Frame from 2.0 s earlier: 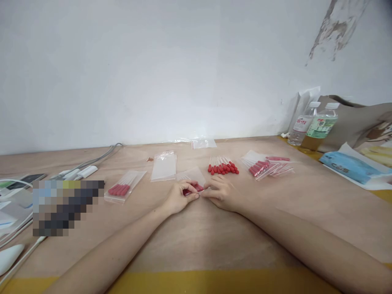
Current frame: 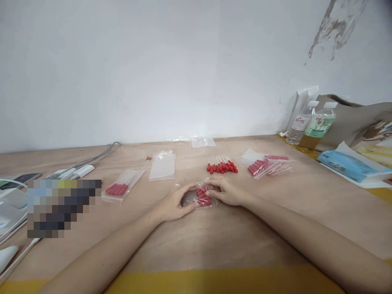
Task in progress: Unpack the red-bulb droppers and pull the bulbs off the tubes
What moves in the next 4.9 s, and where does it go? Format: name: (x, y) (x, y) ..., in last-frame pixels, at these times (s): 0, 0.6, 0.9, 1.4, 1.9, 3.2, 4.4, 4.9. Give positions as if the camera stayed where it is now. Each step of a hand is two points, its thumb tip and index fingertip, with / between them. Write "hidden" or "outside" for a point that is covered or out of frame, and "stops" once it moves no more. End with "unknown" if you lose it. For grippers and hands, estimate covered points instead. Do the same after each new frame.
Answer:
small bunch of red-bulb droppers: hidden (200, 194) (202, 192) (207, 182) (221, 152) (201, 165) stops
left hand: (196, 205)/(199, 186) (194, 206)/(196, 186) (194, 204)/(196, 188) (190, 202)/(191, 186) (184, 188)/(185, 179) (192, 204)/(197, 190) (192, 202)/(199, 192) (193, 216)/(199, 192)
right hand: (207, 193)/(204, 191) (204, 201)/(201, 193) (204, 201)/(204, 194) (211, 179)/(212, 177) (228, 148)/(227, 146) (206, 195)/(203, 195) (203, 207)/(202, 203) (209, 206)/(205, 198)

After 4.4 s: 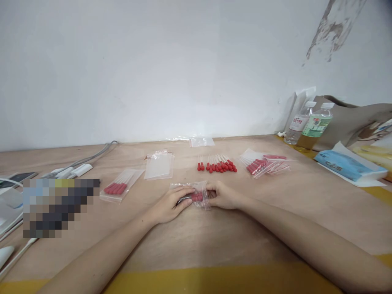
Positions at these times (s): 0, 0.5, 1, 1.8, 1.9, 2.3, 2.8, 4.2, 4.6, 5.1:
clear zip bag: (192, 196) (193, 197) (195, 193) (191, 191) (191, 191) (189, 195) (185, 192) (147, 174) stops
clear zip bag: (121, 184) (121, 184) (121, 184) (121, 184) (121, 184) (121, 184) (121, 184) (172, 188) (201, 196) (205, 195)
small bunch of red-bulb droppers: (195, 197) (200, 197) (214, 178) (212, 165) (211, 165) (211, 165) hidden hidden hidden hidden
left hand: (191, 201)/(198, 191) (193, 215)/(199, 191) (192, 217)/(200, 192) (196, 218)/(199, 194) (195, 219)/(199, 193) (184, 186)/(186, 182) (177, 183)/(171, 187) (179, 180)/(175, 174) (200, 192)/(206, 174) (197, 196)/(192, 182)
right hand: (202, 206)/(201, 202) (209, 204)/(205, 197) (219, 174)/(214, 172) (213, 164)/(208, 164) (212, 168)/(210, 168) (210, 192)/(203, 187) (209, 202)/(201, 191) (211, 199)/(205, 180) (211, 209)/(201, 191) (206, 205)/(208, 194)

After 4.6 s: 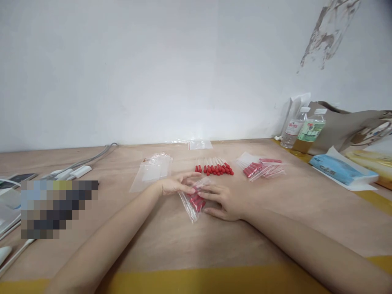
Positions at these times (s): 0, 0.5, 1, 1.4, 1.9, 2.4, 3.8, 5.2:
clear zip bag: (197, 198) (202, 198) (205, 201) (206, 206) (208, 209) (203, 196) (203, 198) (203, 194)
small bunch of red-bulb droppers: hidden hidden hidden hidden hidden hidden (196, 195) (192, 168)
left hand: (197, 194)/(203, 177) (194, 199)/(189, 185) (198, 197)/(198, 189) (199, 200)/(200, 192) (196, 191)/(194, 193) (191, 195)/(198, 194) (196, 195)/(201, 193) (185, 178)/(186, 176)
right hand: (207, 211)/(197, 194) (202, 208)/(205, 197) (202, 193)/(195, 194) (196, 193)/(193, 196) (201, 193)/(197, 196) (205, 195)/(206, 191) (212, 200)/(211, 194) (213, 200)/(211, 195)

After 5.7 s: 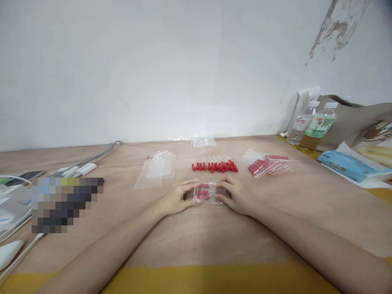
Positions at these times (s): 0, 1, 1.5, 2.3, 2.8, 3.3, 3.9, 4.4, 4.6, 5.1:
small bunch of red-bulb droppers: (205, 194) (205, 192) (203, 190) (199, 190) (185, 180) (172, 149) (205, 163) (201, 164) (201, 164) hidden
left hand: (201, 201)/(205, 183) (204, 201)/(209, 192) (198, 191)/(204, 190) (196, 192)/(202, 188) (184, 180)/(185, 175) (168, 153)/(170, 150) (207, 164)/(211, 160) (194, 205)/(201, 187) (191, 208)/(198, 188) (193, 195)/(192, 181)
right hand: (218, 195)/(215, 189) (218, 194)/(216, 188) (218, 194)/(215, 185) (217, 194)/(214, 186) (218, 195)/(214, 185) (218, 195)/(214, 185) (217, 196)/(214, 185) (217, 200)/(210, 185) (222, 206)/(210, 186) (249, 164)/(250, 162)

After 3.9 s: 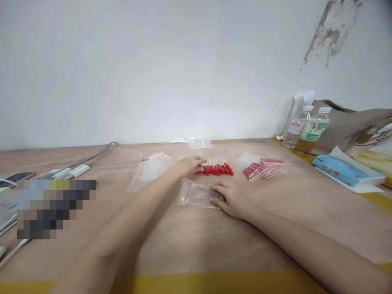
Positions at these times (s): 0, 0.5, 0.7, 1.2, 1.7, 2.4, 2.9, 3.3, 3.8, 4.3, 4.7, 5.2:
clear zip bag: (200, 194) (200, 198) (199, 199) (200, 200) (148, 173) (141, 174) stops
clear zip bag: (249, 165) (249, 165) (249, 165) (247, 162) (249, 167) (215, 171) (190, 204) (186, 210) (186, 216) (185, 222) (188, 219) (191, 209)
left hand: (203, 167)/(207, 163) (188, 209)/(196, 191) (185, 212)/(193, 192) (187, 199)/(187, 184) (135, 175)/(129, 175) (156, 173)/(156, 163) (189, 212)/(196, 192) (188, 202)/(198, 193) (198, 200)/(202, 201) (196, 201)/(199, 203) (197, 202)/(201, 205) (195, 220)/(198, 197)
right hand: (212, 200)/(209, 189) (211, 204)/(205, 189) (216, 210)/(205, 190) (245, 167)/(246, 165) (252, 167)/(261, 165) (228, 166)/(232, 158) (202, 196)/(204, 185) (199, 203)/(204, 189) (198, 205)/(204, 191) (200, 202)/(204, 205) (202, 196)/(206, 199) (202, 201)/(200, 200)

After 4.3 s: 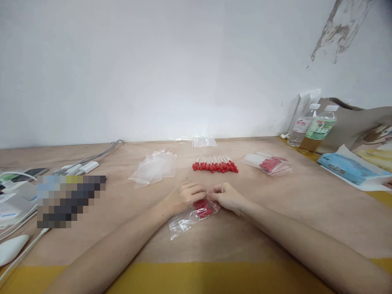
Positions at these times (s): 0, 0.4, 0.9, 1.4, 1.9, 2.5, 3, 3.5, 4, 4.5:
clear zip bag: (193, 215) (196, 212) (199, 203) (198, 200) (199, 200) (197, 195) stops
red-bulb dropper: hidden hidden hidden (202, 194) (210, 187) (243, 154) (236, 164) stops
small bunch of red-bulb droppers: hidden hidden hidden hidden hidden (199, 198) (199, 199) (198, 198) (201, 196) (207, 187)
left hand: (203, 196)/(205, 199) (204, 197)/(207, 200) (202, 213)/(205, 192) (200, 212)/(203, 191) (198, 209)/(199, 189) (194, 205)/(196, 188) (194, 207)/(196, 187) (195, 206)/(199, 186) (195, 201)/(200, 187) (196, 202)/(199, 186)
right hand: (206, 197)/(210, 200) (207, 192)/(212, 194) (208, 196)/(205, 196) (205, 204)/(206, 194) (213, 190)/(210, 186) (247, 157)/(245, 152) (239, 166)/(237, 164) (209, 195)/(204, 194) (206, 204)/(204, 198) (208, 191)/(208, 187)

